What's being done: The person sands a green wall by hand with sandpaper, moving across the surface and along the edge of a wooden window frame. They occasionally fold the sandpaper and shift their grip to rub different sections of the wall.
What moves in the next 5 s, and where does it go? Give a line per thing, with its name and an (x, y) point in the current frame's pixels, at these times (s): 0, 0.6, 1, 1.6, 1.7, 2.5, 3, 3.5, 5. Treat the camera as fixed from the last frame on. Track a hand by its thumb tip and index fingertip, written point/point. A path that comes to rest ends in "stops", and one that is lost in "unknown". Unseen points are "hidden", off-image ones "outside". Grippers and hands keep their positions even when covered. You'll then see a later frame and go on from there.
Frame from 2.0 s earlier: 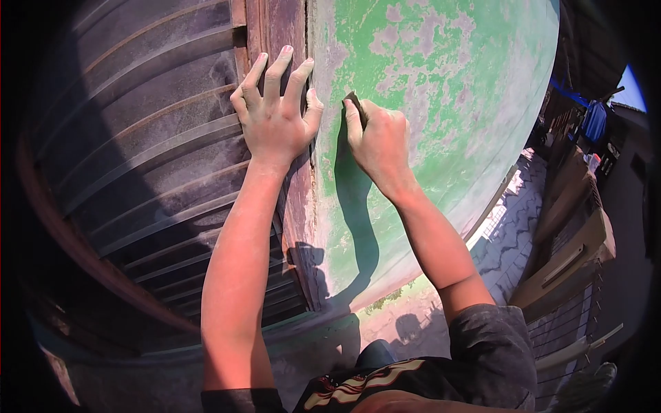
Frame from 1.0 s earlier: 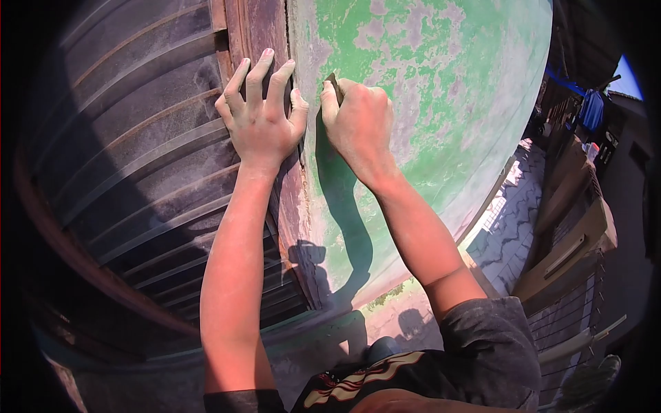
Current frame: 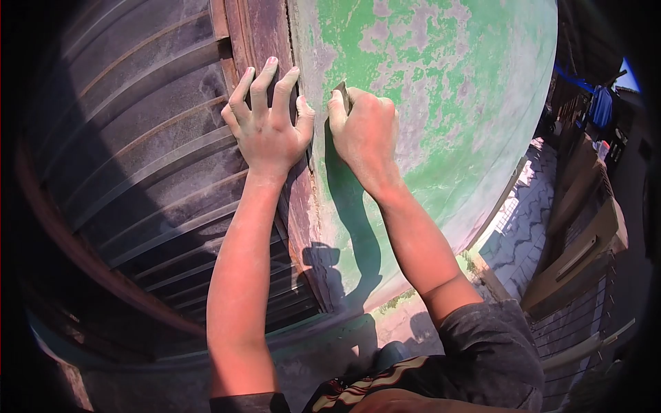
folded piece of sandpaper: (343, 95) (344, 113) (343, 105) (344, 107) (350, 90) (350, 78) (341, 103) (351, 75) (365, 123)
left hand: (299, 102)/(295, 71) (298, 102)/(294, 73) (299, 106)/(295, 76) (298, 105)/(295, 76) (298, 105)/(295, 76) (299, 105)/(294, 77) (299, 105)/(295, 77) (300, 105)/(294, 77) (363, 140)/(346, 113)
right hand: (336, 96)/(345, 110) (338, 112)/(350, 124) (337, 102)/(349, 114) (333, 107)/(347, 119) (339, 92)/(354, 106) (339, 82)/(356, 91) (334, 107)/(349, 108) (343, 87)/(362, 92) (381, 123)/(364, 113)

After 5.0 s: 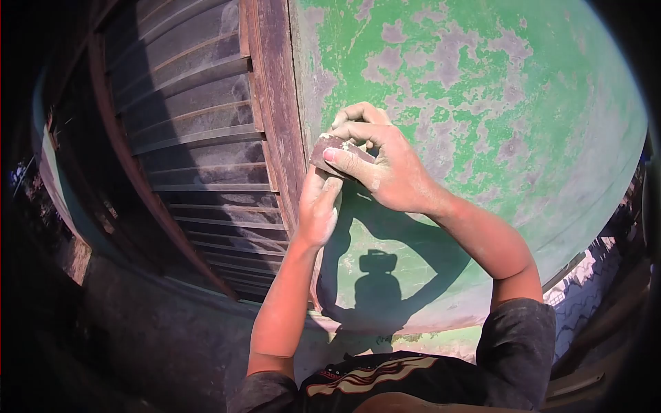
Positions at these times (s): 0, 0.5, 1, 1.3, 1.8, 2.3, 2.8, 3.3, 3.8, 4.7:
folded piece of sandpaper: (336, 155) (361, 180) (356, 128) (372, 152) (358, 134) (349, 170) (347, 180) (366, 33) (354, 47) (335, 55)
left hand: (334, 171)/(337, 140) (370, 180)/(363, 174) (365, 140)/(348, 106) (371, 165)/(369, 131) (356, 157)/(355, 116) (343, 197)/(352, 162) (340, 183)/(340, 168) (302, 27)/(284, 6) (304, 33)/(288, 10) (310, 32)/(297, 3)
right hand: (329, 159)/(328, 146) (419, 146)/(415, 120) (443, 151)/(441, 139) (436, 150)/(436, 133) (426, 137)/(425, 119) (385, 172)/(411, 142) (342, 194)/(342, 161) (375, 41)/(356, 17) (358, 66)/(335, 42) (333, 63)/(348, 58)

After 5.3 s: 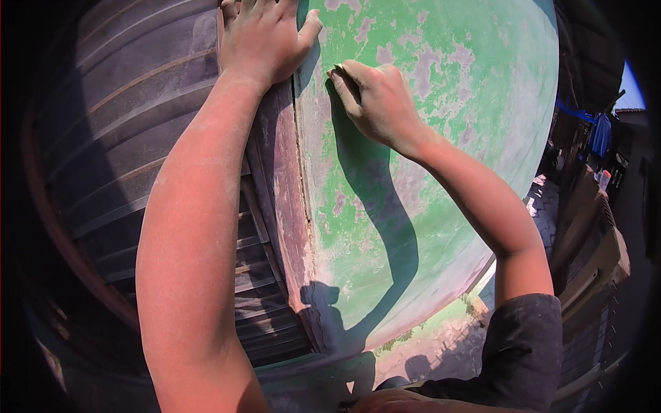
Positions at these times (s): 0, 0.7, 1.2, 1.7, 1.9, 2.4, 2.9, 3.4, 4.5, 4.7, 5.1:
folded piece of sandpaper: (335, 72) (346, 53) (346, 75) (356, 29) (342, 50) (353, 26) outside (340, 20) (355, 2) (346, 3) (334, 37)
left hand: (306, 20)/outside (309, 20)/outside (309, 22)/outside (308, 14)/outside (308, 17)/outside (311, 15)/outside (309, 19)/outside (307, 16)/outside (309, 18)/outside (305, 23)/outside (312, 48)/(309, 14)
right hand: (334, 78)/(351, 85) (333, 55)/(346, 67) (333, 73)/(352, 87) (346, 31)/(351, 46) (334, 52)/(346, 63) (345, 25)/(354, 36) outside/(363, 6) (335, 22)/(343, 30) (350, 5)/(355, 14) (342, 8)/(350, 15) (334, 41)/(352, 47)

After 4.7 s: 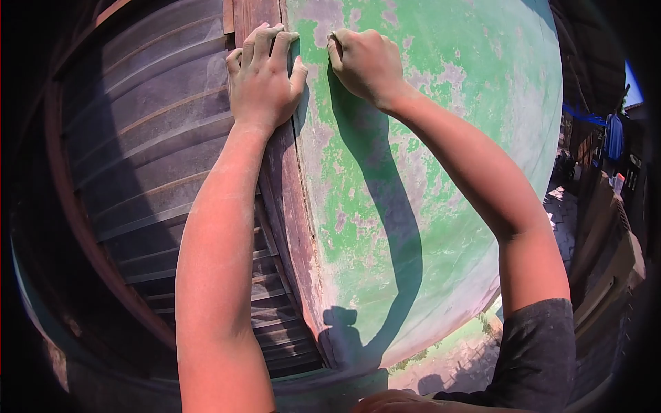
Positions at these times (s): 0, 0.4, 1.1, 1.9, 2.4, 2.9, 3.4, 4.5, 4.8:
folded piece of sandpaper: (334, 39) (325, 72) (325, 94) (338, 115) (379, 212) (366, 244) (378, 244) (379, 237) (380, 236)
left hand: (298, 62)/(295, 35) (306, 84)/(301, 54) (302, 90)/(301, 63) (294, 94)/(295, 65) (368, 225)/(362, 200) (353, 244)/(352, 237) (369, 263)/(372, 254) (327, 202)/(325, 168) (326, 205)/(327, 172)
right hand: (329, 45)/(339, 50) (325, 76)/(342, 79) (325, 100)/(341, 101) (336, 119)/(349, 125) (391, 197)/(368, 192) (387, 249)/(397, 229) (368, 286)/(376, 239) (424, 185)/(443, 167) (368, 253)/(374, 229)

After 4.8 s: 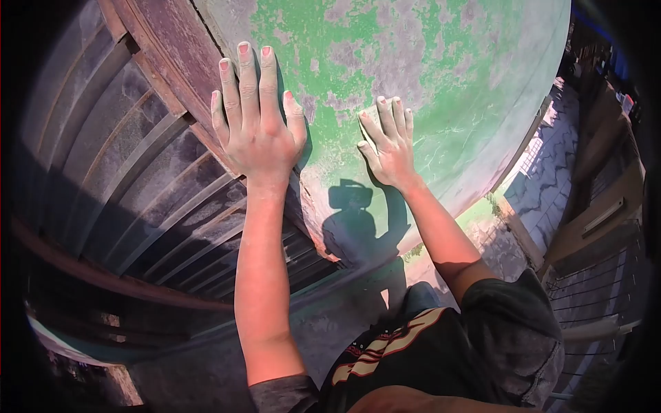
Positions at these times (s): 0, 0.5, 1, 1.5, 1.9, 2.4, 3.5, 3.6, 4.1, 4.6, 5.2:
folded piece of sandpaper: (370, 118) (363, 91) (439, 56) (403, 81) (439, 53) (476, 44) (467, 104) (453, 117) (478, 88) (493, 103) (505, 98)
left hand: (282, 94)/(267, 48) (281, 95)/(270, 51) (277, 99)/(268, 52) (283, 103)/(275, 58) (279, 103)/(273, 60) (295, 116)/(288, 75) (380, 112)/(386, 77) (381, 118)/(387, 83) (410, 111)/(404, 81) (454, 90)/(456, 65) (479, 88)/(483, 69)
right hand: (359, 142)/(360, 110) (355, 118)/(351, 83) (413, 72)/(434, 43) (380, 107)/(378, 77) (405, 62)/(421, 33) (451, 34)/(467, 19) (460, 118)/(469, 92) (440, 138)/(449, 106) (472, 106)/(481, 77) (487, 119)/(492, 94) (498, 111)/(504, 90)

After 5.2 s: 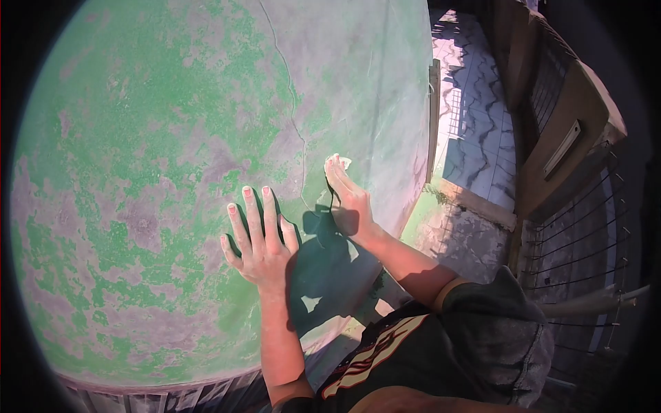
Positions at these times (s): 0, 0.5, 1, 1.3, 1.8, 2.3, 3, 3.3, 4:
folded piece of sandpaper: (340, 163) (337, 172) (225, 244) (260, 157) (249, 136) (216, 179) (242, 144) (234, 222) (292, 169)
left hand: (273, 217)/(261, 189) (293, 225)/(291, 195) (144, 243)/(146, 215) (136, 263)/(127, 235) (141, 263)/(131, 236) (146, 268)/(136, 245) (153, 271)/(148, 247) (160, 269)/(155, 248) (177, 276)/(177, 259)
right hand: (339, 186)/(329, 157) (333, 193)/(327, 164) (250, 265)/(213, 243) (274, 186)/(253, 149) (274, 183)/(254, 137) (245, 209)/(209, 178) (259, 179)/(234, 140) (260, 248)/(220, 222) (299, 203)/(280, 161)

